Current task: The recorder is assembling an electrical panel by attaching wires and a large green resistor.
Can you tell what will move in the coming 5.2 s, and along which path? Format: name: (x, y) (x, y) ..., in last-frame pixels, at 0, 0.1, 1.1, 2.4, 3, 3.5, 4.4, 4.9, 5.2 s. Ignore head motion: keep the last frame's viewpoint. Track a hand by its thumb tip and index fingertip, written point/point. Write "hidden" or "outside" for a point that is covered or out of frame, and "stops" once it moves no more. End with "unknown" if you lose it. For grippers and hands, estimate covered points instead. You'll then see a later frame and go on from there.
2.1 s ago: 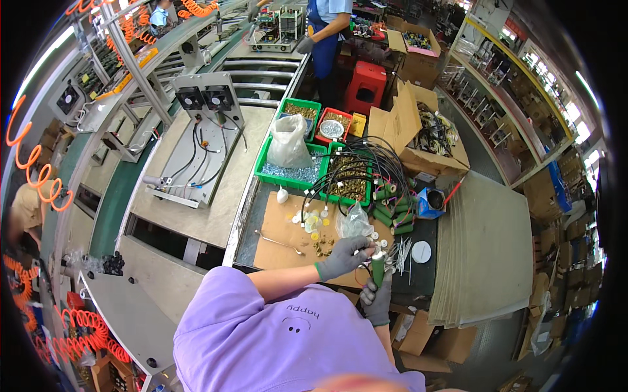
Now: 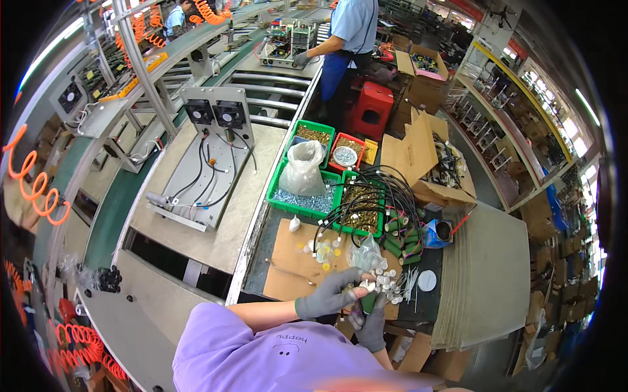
large green resistor with wires: (369, 299) (369, 303) outside outside (208, 388) (211, 380) (207, 374) (220, 372) (226, 363)
grey L-shaped metal chassis panel: (132, 328) (132, 328) (132, 328) (132, 328) (132, 328) (132, 328) (132, 328) (132, 328) (141, 340)
left hand: (365, 290)/(372, 280) (365, 296)/(371, 284) outside outside outside/(191, 388) outside/(192, 380) outside/(173, 386) outside outside
right hand: (384, 292)/(363, 301) (382, 292)/(363, 301) outside/(231, 390) (208, 390)/(202, 389) (213, 362)/(209, 379) (211, 356)/(205, 369) (197, 359)/(203, 376) (209, 359)/(214, 372) (220, 347)/(221, 368)

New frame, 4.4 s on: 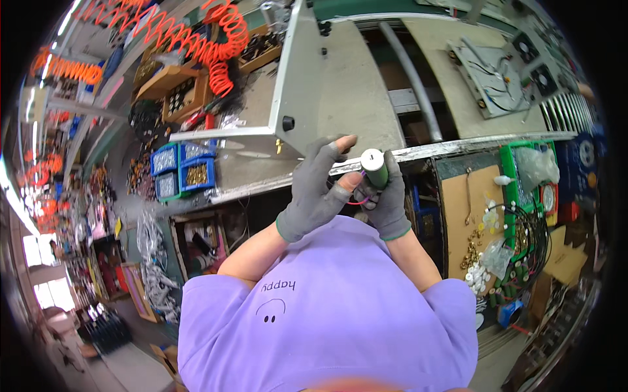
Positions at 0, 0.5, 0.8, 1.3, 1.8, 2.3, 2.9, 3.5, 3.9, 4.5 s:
large green resistor with wires: (376, 171) (376, 183) (397, 185) (392, 178) (416, 179) (459, 150) (442, 133) (426, 125) (400, 115) (371, 129)
grey L-shaped metal chassis panel: (299, 78) (299, 78) (299, 80) (302, 82) (291, 80) (296, 89) (296, 99) (303, 107) (297, 111) (297, 128)
left hand: (360, 176)/(348, 139) (299, 165)/(289, 146) (238, 132)/(229, 113) (276, 100)/(277, 87) (298, 63)/(302, 58) (289, 69)/(289, 64) (277, 88)/(277, 77) (285, 97)/(281, 89) (271, 83)/(265, 75) (189, 126)/(216, 116)
right hand: (390, 151)/(369, 168) (386, 163)/(369, 177) (413, 170)/(388, 182) (409, 167)/(385, 173) (435, 174)/(412, 174) (469, 142)/(449, 138) (449, 124)/(429, 124) (432, 116)/(411, 115) (405, 100)/(385, 111) (376, 109)/(358, 128)

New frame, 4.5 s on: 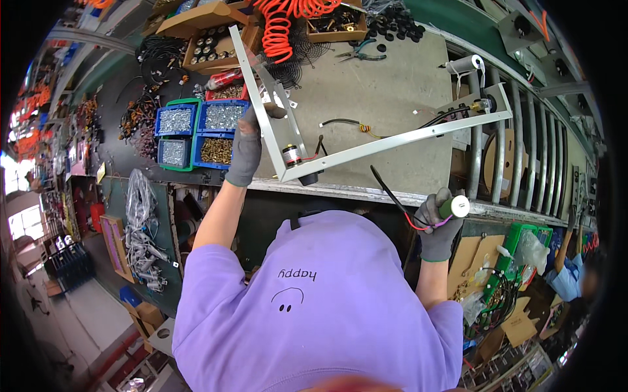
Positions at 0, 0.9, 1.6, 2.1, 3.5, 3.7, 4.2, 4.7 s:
large green resistor with wires: (451, 209) (459, 227) (431, 154) (447, 196) (463, 247) (464, 240) (443, 239) (412, 258)
grey L-shaped metal chassis panel: (363, 149) (371, 154) (368, 138) (375, 148) (371, 125) (364, 134) (341, 131) (354, 131)
left hand: (241, 119)/(274, 105) (277, 167)/(283, 163) (270, 98)/(280, 96) (260, 104)/(285, 111) (255, 63)/(284, 83) (245, 53)/(279, 73) (247, 105)/(266, 118) (332, 77)/(329, 77)
right hand: (461, 188)/(443, 204) (470, 214)/(451, 212) (446, 131)/(419, 112) (461, 172)/(432, 160) (474, 233)/(461, 216) (481, 220)/(457, 200) (456, 231)/(445, 204) (429, 257)/(422, 227)

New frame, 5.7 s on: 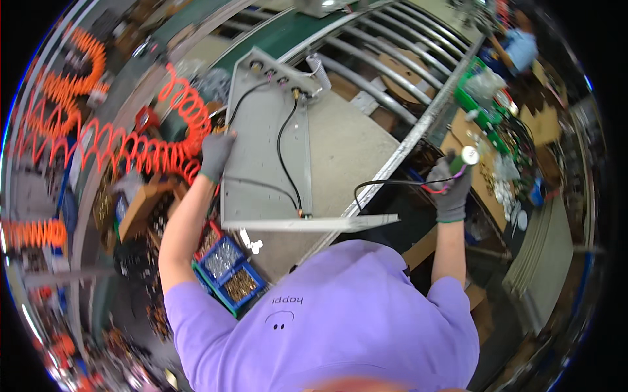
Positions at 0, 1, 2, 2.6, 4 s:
large green resistor with wires: (462, 162) (331, 151) (302, 188) (300, 198) (300, 208)
grey L-shaped metal chassis panel: (267, 157) (276, 145) (272, 170) (270, 176) (271, 178)
left hand: (235, 132)/(229, 143) (265, 135)/(253, 140) (276, 216)/(275, 211) (282, 223)/(272, 213) (285, 226)/(272, 220)
right hand: (466, 156)/(449, 148) (323, 134)/(332, 148) (298, 172)/(306, 185) (301, 189)/(301, 192) (319, 214)/(299, 199)

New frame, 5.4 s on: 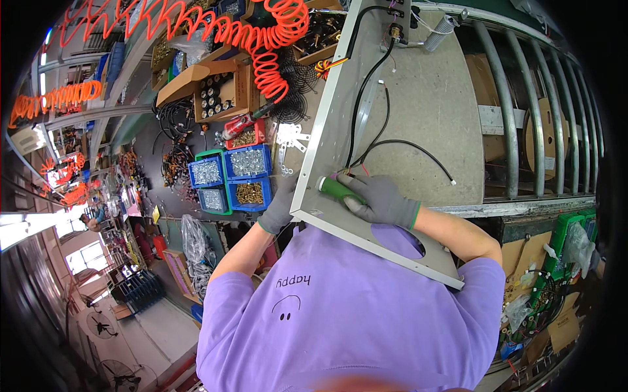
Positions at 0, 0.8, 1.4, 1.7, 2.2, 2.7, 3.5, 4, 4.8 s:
large green resistor with wires: (341, 191) (339, 190) (341, 190) (341, 188) (341, 188) (341, 189) (348, 194) (350, 194) (356, 194)
grey L-shaped metal chassis panel: (339, 127) (333, 126) (333, 126) (334, 126) (334, 126) (334, 126) (334, 142) stops
left hand: (316, 196)/(314, 169) (309, 186)/(309, 167) (309, 186)/(308, 170) (312, 189)/(310, 170) (307, 186)/(310, 169) (311, 185)/(311, 168) (322, 206)/(316, 183) (326, 207)/(317, 184) (282, 183)/(287, 182)
right hand: (348, 201)/(343, 175) (364, 186)/(356, 184) (356, 205)/(368, 208) (357, 202)/(366, 198) (360, 204)/(359, 193) (368, 204)/(359, 189) (370, 212)/(368, 195) (370, 209)/(370, 192) (372, 212)/(377, 197)

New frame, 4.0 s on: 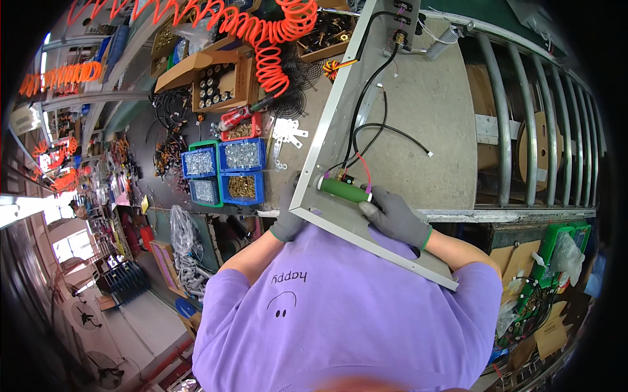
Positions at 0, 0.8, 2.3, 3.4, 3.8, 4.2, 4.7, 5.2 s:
large green resistor with wires: (344, 191) (350, 191) (369, 195) (358, 195) (350, 193) stops
left hand: (320, 203)/(311, 180) (275, 177)/(281, 177) (315, 174)/(318, 175) (315, 181)/(323, 178) stops
right hand: (364, 207)/(364, 191) (366, 210)/(371, 196) (373, 211)/(377, 190) (368, 213)/(373, 193) (372, 214)/(371, 195) (377, 206)/(367, 196) (375, 208)/(365, 193) (377, 206)/(366, 190)

